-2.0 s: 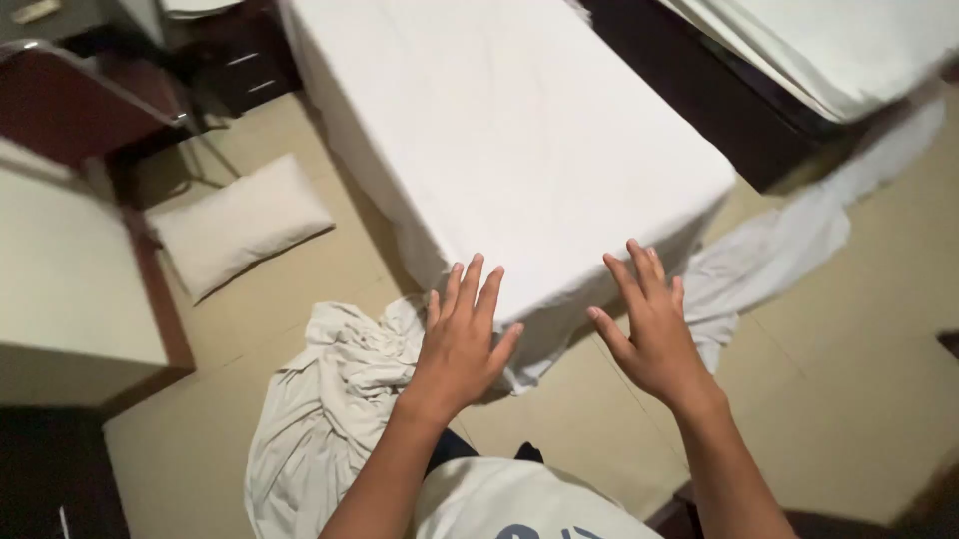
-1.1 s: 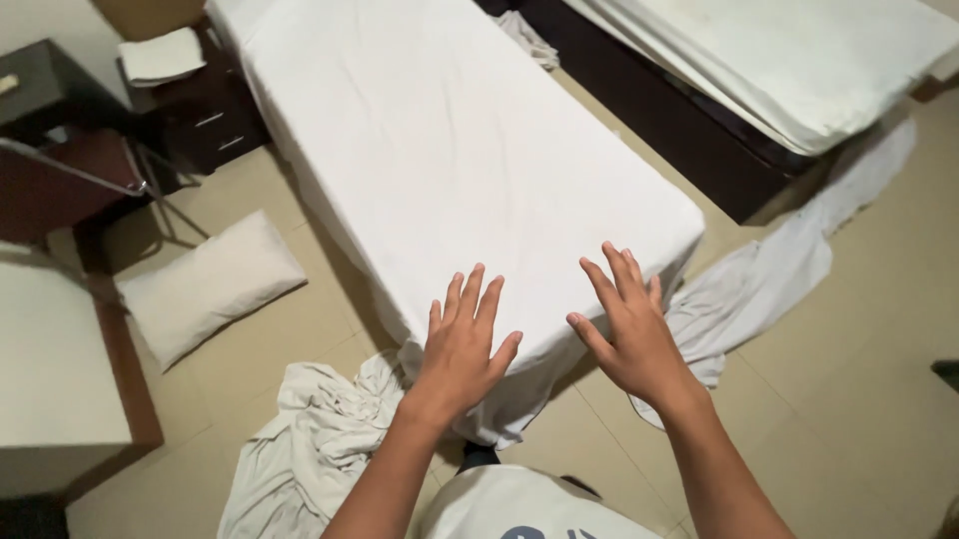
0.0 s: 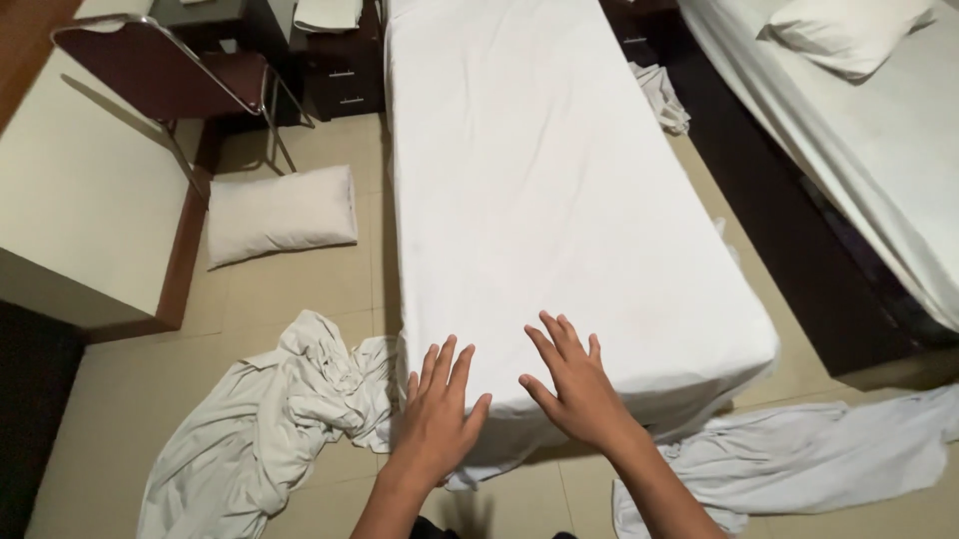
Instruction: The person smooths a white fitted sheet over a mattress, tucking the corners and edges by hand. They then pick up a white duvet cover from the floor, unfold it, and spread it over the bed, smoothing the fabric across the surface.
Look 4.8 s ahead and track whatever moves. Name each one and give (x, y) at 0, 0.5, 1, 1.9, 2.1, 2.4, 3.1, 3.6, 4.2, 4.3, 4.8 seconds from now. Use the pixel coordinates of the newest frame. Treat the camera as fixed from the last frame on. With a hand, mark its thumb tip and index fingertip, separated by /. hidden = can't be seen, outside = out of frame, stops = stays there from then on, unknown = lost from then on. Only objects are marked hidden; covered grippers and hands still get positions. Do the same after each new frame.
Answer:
white bed sheet: (539, 195) (539, 195) (555, 255) (562, 248) (567, 247) (568, 246) (566, 246) (562, 239) (557, 234) (556, 235) (555, 241)
left hand: (486, 397)/(468, 348) (470, 388)/(462, 360) (471, 401)/(470, 388) (474, 411)/(468, 409) (470, 408)/(468, 406) (469, 409)/(469, 407) (512, 403)/(510, 397) (518, 400)/(514, 396) (555, 401)/(551, 385) (558, 393)/(557, 385) (584, 388)/(583, 384)
right hand: (523, 379)/(528, 330) (494, 376)/(498, 345) (491, 381)/(494, 378) (506, 408)/(507, 396) (519, 394)/(518, 391) (521, 400)/(520, 400) (559, 386)/(557, 384) (557, 381)/(560, 379) (588, 381)/(585, 372) (590, 380)/(589, 376) (617, 376)/(614, 369)

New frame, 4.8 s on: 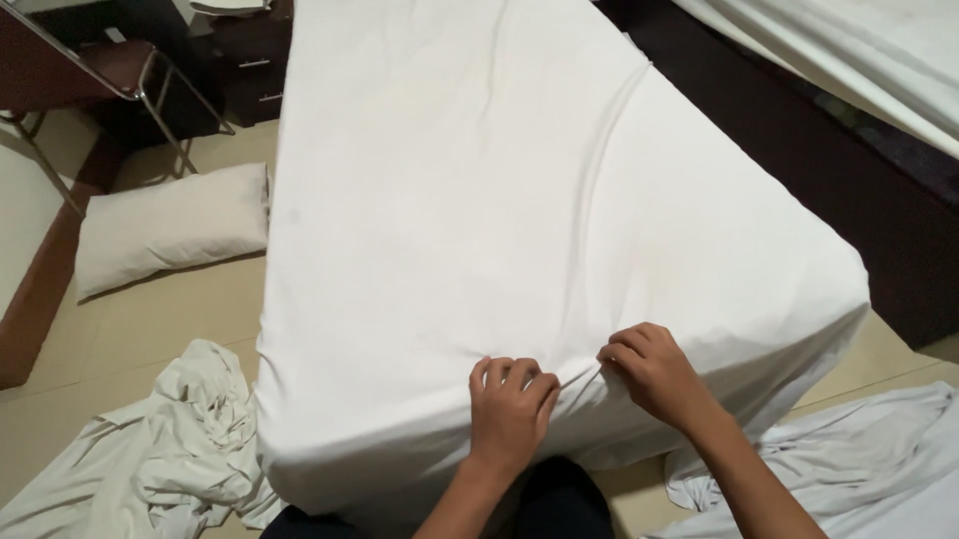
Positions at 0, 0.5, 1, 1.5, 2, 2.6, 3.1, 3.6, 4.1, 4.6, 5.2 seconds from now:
white bed sheet: (509, 210) (506, 213) (513, 205) (512, 205) (515, 184) (547, 175) (511, 190) (495, 190) (501, 220) (483, 217) (485, 221)
left hand: (556, 393)/(553, 385) (587, 389)/(584, 369) (630, 380)/(629, 353) (695, 368)/(692, 336) (709, 345)/(703, 340) (758, 328)/(752, 326) (748, 336)/(757, 318) (625, 367)/(630, 344) (467, 406)/(466, 387) (410, 412)/(406, 410) (410, 417)/(406, 417)
right hand: (612, 368)/(605, 356) (646, 358)/(645, 341) (701, 345)/(691, 325) (756, 352)/(743, 335) (784, 328)/(793, 319) (858, 316)/(857, 309) (870, 311)/(872, 311) (686, 359)/(676, 331) (515, 392)/(507, 375) (480, 392)/(475, 391) (467, 404)/(466, 394)

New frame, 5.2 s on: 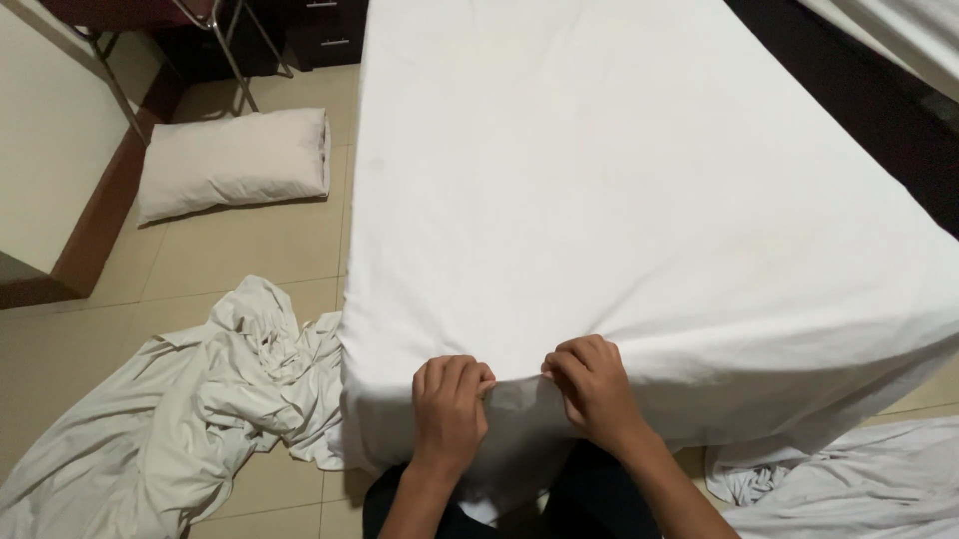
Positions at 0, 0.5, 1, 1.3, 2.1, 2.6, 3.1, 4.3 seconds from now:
white bed sheet: (592, 187) (584, 190) (574, 193) (554, 180) (663, 164) (612, 163) (552, 181) (589, 199)
left hand: (489, 378)/(486, 378) (492, 386)/(485, 379) (584, 341)/(559, 287) (667, 354)/(648, 289) (754, 359)/(747, 298) (737, 344)/(718, 278) (702, 331)/(684, 269) (528, 331)/(505, 278)
right hand: (547, 372)/(549, 363) (547, 385)/(552, 375) (593, 332)/(607, 281) (688, 330)/(723, 288) (766, 321)/(816, 291) (731, 314)/(771, 276) (695, 306)/(734, 265) (532, 323)/(553, 264)

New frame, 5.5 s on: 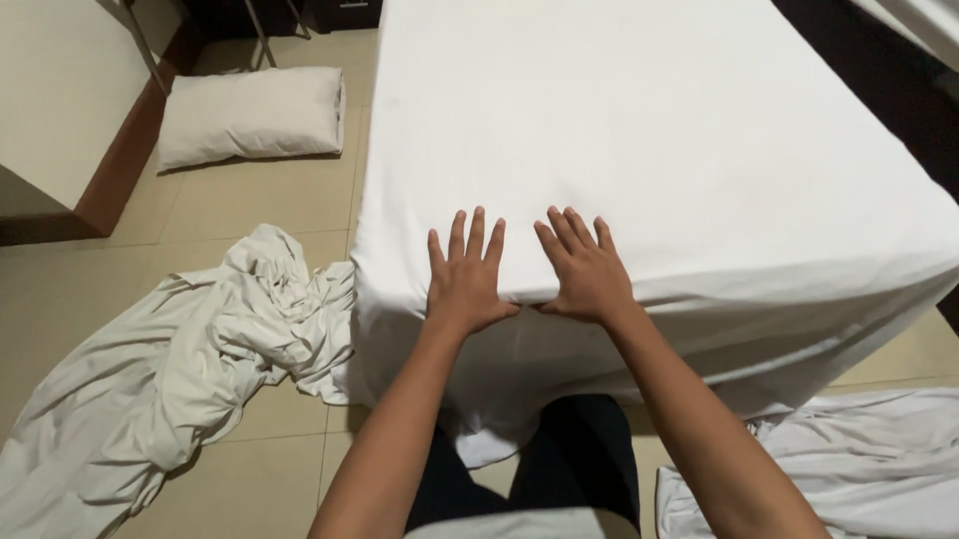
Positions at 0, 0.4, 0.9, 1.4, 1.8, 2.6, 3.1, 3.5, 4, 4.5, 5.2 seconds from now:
white bed sheet: (614, 150) (605, 128) (604, 145) (592, 84) stops
left hand: (514, 312)/(499, 220) (516, 315)/(501, 222) (547, 331)/(526, 232) (774, 319)/(767, 188) unknown
right hand: (537, 313)/(540, 223) (541, 316)/(540, 223) (555, 328)/(555, 230) (836, 307)/(943, 228) unknown

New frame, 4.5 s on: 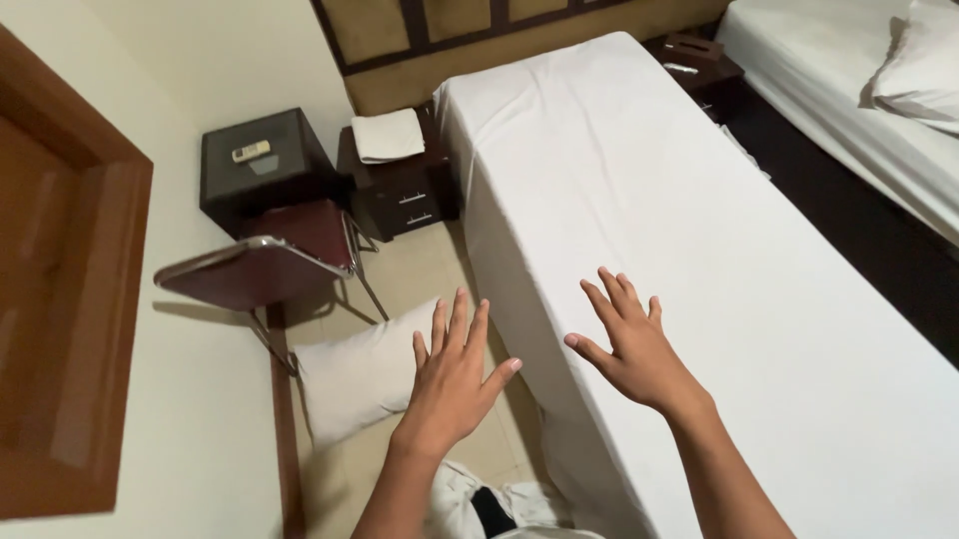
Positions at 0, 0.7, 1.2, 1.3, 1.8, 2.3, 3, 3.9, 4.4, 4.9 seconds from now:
white bed sheet: (667, 284) (667, 284) (667, 284) (667, 284) (667, 284) (667, 284) (667, 284) (667, 284) (592, 167) (615, 156)
left hand: (516, 363)/(478, 302) (490, 207)/(471, 163) (509, 122)/(493, 88) (508, 115)/(493, 82) (486, 77)/(474, 51) (438, 48)/(431, 26) (470, 24)/(467, 8) (488, 92)/(488, 84) (484, 88)/(482, 86) (501, 63)/(501, 53)
right hand: (568, 341)/(585, 284) (536, 197)/(563, 159) (552, 119)/(577, 89) (553, 114)/(577, 87) (528, 83)/(551, 60) (473, 48)/(491, 32) (493, 28)/(504, 15) (501, 83)/(500, 73) (501, 78)/(503, 74) (518, 50)/(519, 45)

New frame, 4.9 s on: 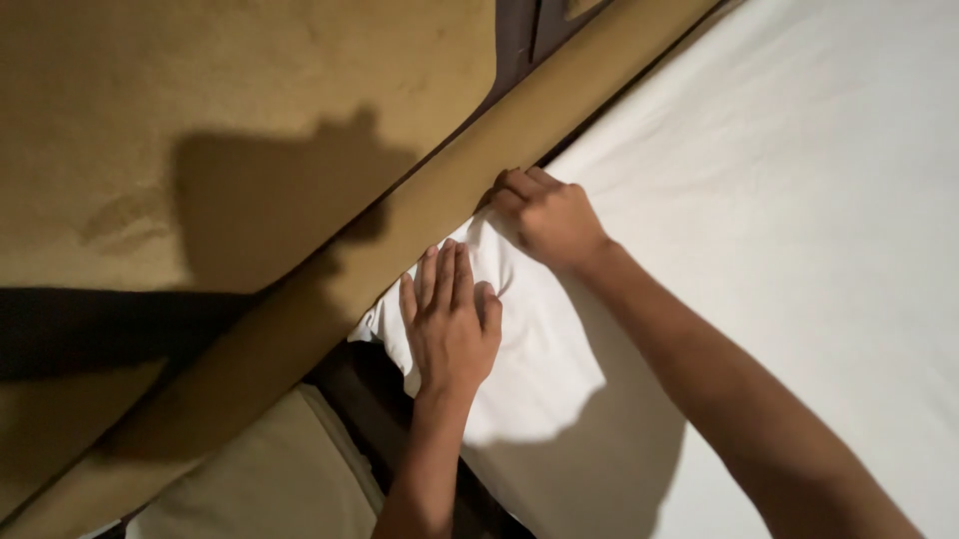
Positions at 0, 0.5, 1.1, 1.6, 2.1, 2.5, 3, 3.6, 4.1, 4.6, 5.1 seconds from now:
white bed sheet: (734, 269) (839, 295) (956, 533) stops
left hand: (485, 288)/(460, 248) (513, 299)/(480, 238) (594, 348)/(557, 254) outside unknown
right hand: (505, 215)/(501, 199) (650, 289)/(670, 233) (770, 421)/(819, 336) outside unknown

